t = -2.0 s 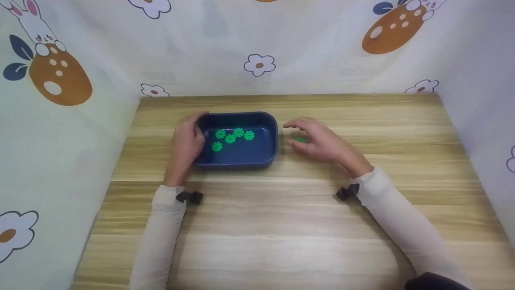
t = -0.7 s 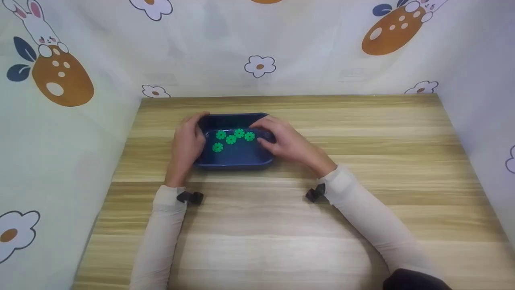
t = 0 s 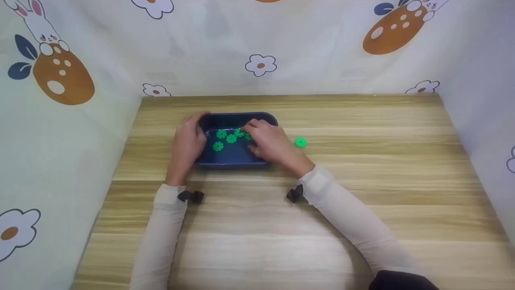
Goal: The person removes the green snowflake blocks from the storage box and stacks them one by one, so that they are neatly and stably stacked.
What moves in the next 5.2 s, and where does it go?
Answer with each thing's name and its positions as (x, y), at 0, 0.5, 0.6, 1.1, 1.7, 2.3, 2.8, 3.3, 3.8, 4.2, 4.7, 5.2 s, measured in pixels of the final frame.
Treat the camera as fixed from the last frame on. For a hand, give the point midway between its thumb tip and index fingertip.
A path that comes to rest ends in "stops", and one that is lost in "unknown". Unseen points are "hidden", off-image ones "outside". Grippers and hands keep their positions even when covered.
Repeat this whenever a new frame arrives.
green snowflake block: (248, 137) (248, 139) (248, 139) (248, 141) (250, 141) (250, 145) (250, 145) (251, 145) (253, 144) (254, 146) hidden hidden
right hand: (242, 140) (243, 142) (244, 142) (245, 143) (250, 146) (249, 146) (248, 147) (247, 147) (244, 145) (251, 149) (251, 146) (260, 150)

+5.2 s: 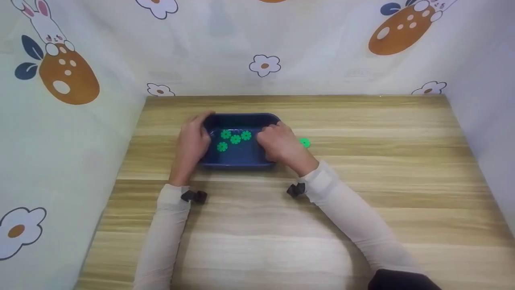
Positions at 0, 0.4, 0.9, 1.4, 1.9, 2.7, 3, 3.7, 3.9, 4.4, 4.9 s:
green snowflake block: hidden hidden (259, 136) (259, 130) (271, 127) (297, 131) (303, 135) (306, 140) stops
right hand: (264, 151) (262, 150) (252, 141) (253, 136) (265, 132) (290, 137) (296, 141) (301, 146) stops

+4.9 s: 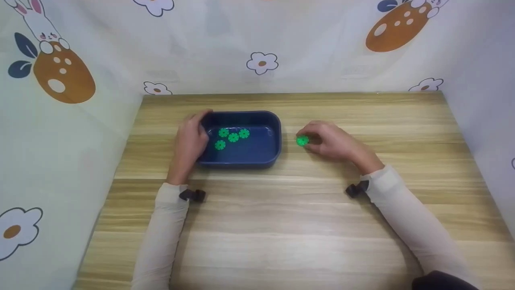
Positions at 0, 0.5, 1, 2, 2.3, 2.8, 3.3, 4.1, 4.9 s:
right hand: (298, 145) (297, 144) (297, 145) (297, 145) (297, 145) (293, 140) (277, 132) (250, 141) (233, 142)

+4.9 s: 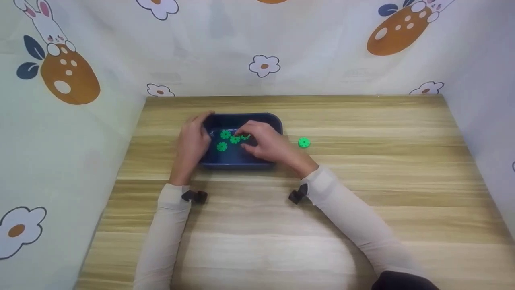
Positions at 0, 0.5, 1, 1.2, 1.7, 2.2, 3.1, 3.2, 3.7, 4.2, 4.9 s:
green snowflake block: (245, 136) hidden hidden hidden (246, 145) (247, 147) (243, 134) (245, 132) (256, 129) (289, 126) (305, 138)
right hand: (235, 143) (237, 148) (238, 149) (238, 147) (242, 147) (241, 150) (237, 136) (238, 134) (251, 131) (283, 130) (299, 142)

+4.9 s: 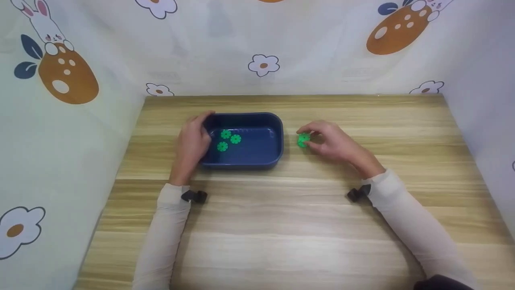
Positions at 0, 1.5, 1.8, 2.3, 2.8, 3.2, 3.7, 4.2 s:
right hand: (298, 142) (298, 145) (300, 145) (302, 141) (285, 126) (262, 127) (234, 136) (229, 141)

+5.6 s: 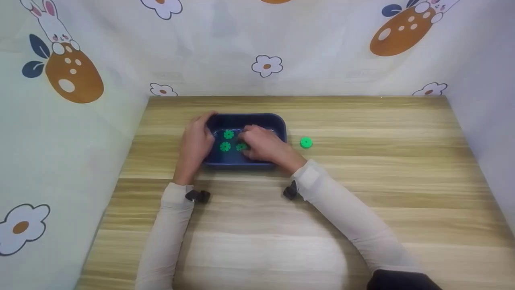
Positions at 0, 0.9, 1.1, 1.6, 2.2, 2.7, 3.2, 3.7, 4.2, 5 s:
green snowflake block: (241, 147) (245, 148) (244, 147) (242, 143) (236, 134) (244, 132) (268, 132) (287, 131) (307, 132) (308, 140)
right hand: (238, 150) (240, 151) (239, 152) (235, 145) (230, 139) (238, 137) (263, 136) (283, 135) (301, 137) (305, 144)

